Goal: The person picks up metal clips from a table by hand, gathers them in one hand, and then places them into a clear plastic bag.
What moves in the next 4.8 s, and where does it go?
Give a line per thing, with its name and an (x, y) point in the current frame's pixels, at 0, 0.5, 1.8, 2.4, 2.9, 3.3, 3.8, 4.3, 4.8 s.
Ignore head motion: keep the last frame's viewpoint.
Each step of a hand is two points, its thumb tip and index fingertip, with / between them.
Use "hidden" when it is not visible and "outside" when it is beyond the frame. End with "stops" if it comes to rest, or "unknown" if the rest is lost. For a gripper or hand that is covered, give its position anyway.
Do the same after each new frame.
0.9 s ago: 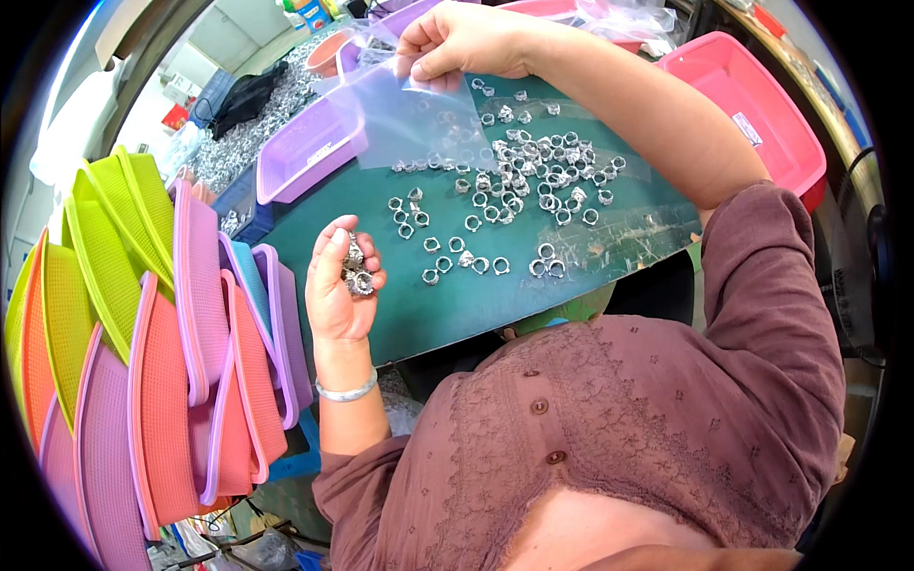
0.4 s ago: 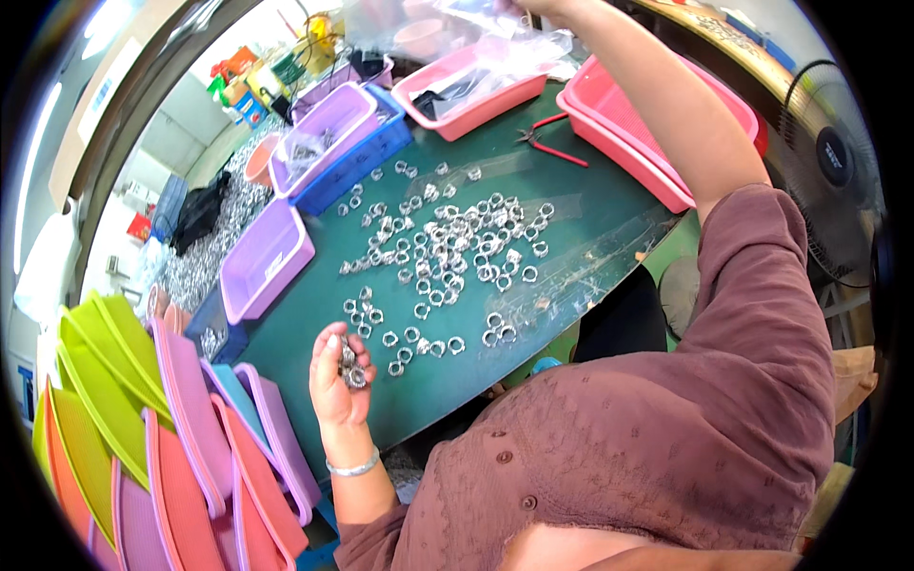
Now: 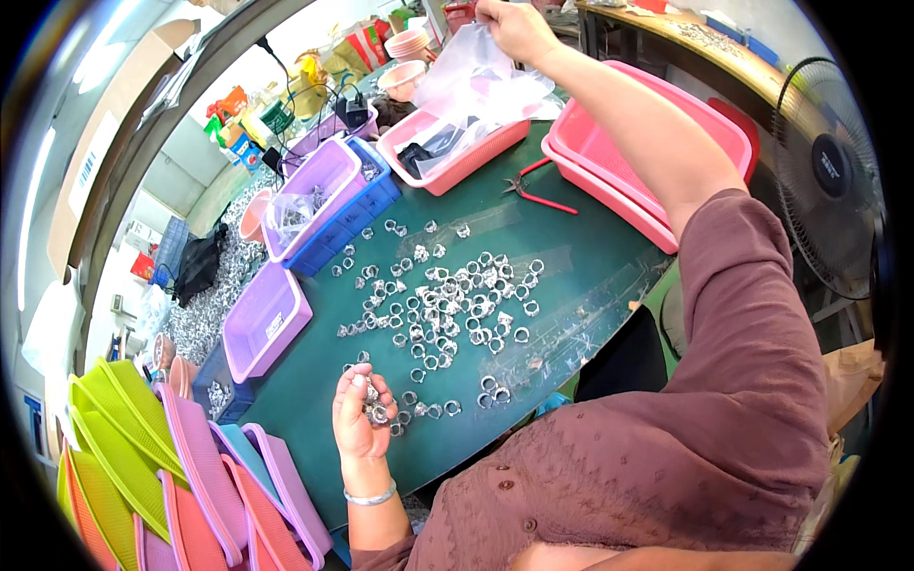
handful of metal clips: (374, 405) (373, 411) (379, 433) (380, 431) (379, 438) (373, 445) (322, 438) (215, 482) (184, 537)
small clear plastic bag: (464, 74) (446, 131) hidden hidden hidden hidden hidden hidden hidden
clear plastic bag: hidden hidden hidden hidden (490, 93) (463, 85) (297, 284) (236, 416) (265, 493)
left hand: (354, 379)/(362, 371) (354, 385)/(361, 378) (359, 408)/(367, 400) (362, 406)/(370, 399) (361, 413)/(368, 405) (354, 422)/(361, 416) (291, 424)/(299, 410) (194, 466)/(191, 451) (204, 564)/(206, 529)
right hand: (487, 23)/(478, 21) (481, 111)/(463, 107) (481, 76)/(480, 71) (500, 81)/(493, 82) (513, 116)/(514, 113) (461, 26)/(460, 26) (287, 161)/(295, 166) (286, 336)/(284, 332) (227, 400)/(209, 384)

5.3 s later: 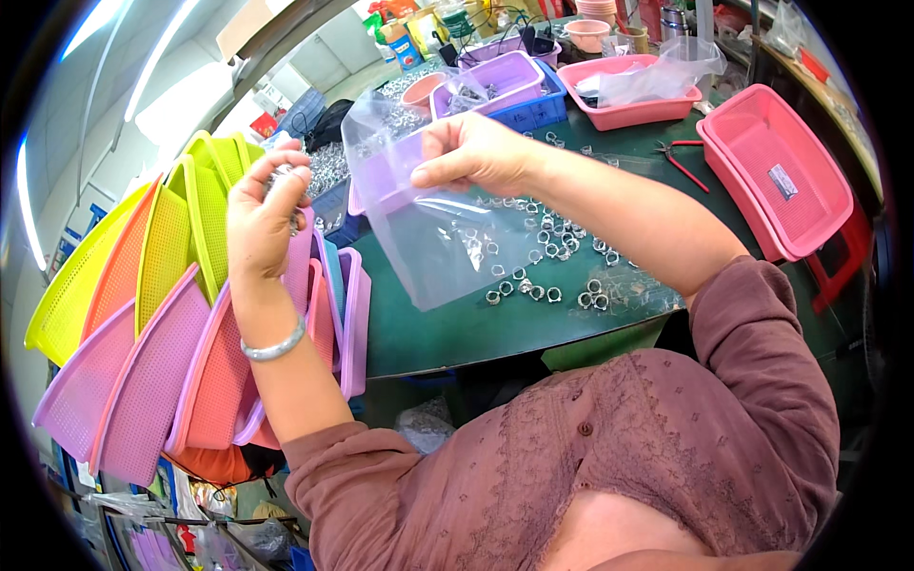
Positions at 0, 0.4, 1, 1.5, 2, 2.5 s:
handful of metal clips: (287, 193) (350, 259) (350, 304) (378, 231) (392, 279) (388, 274)
clear plastic bag: (428, 207) (396, 300) (371, 305) (398, 246) (379, 241) (362, 221)
left hand: (304, 173)/(304, 162) (360, 217)/(365, 217) (342, 265)/(350, 268) (363, 219)/(374, 213) (353, 213)/(346, 220) (335, 219)/(324, 204)
right hand: (416, 181)/(438, 168) (352, 259)/(355, 246) (357, 264)/(361, 271) (366, 196)/(365, 202) (385, 167)/(387, 175) (460, 167)/(455, 158)

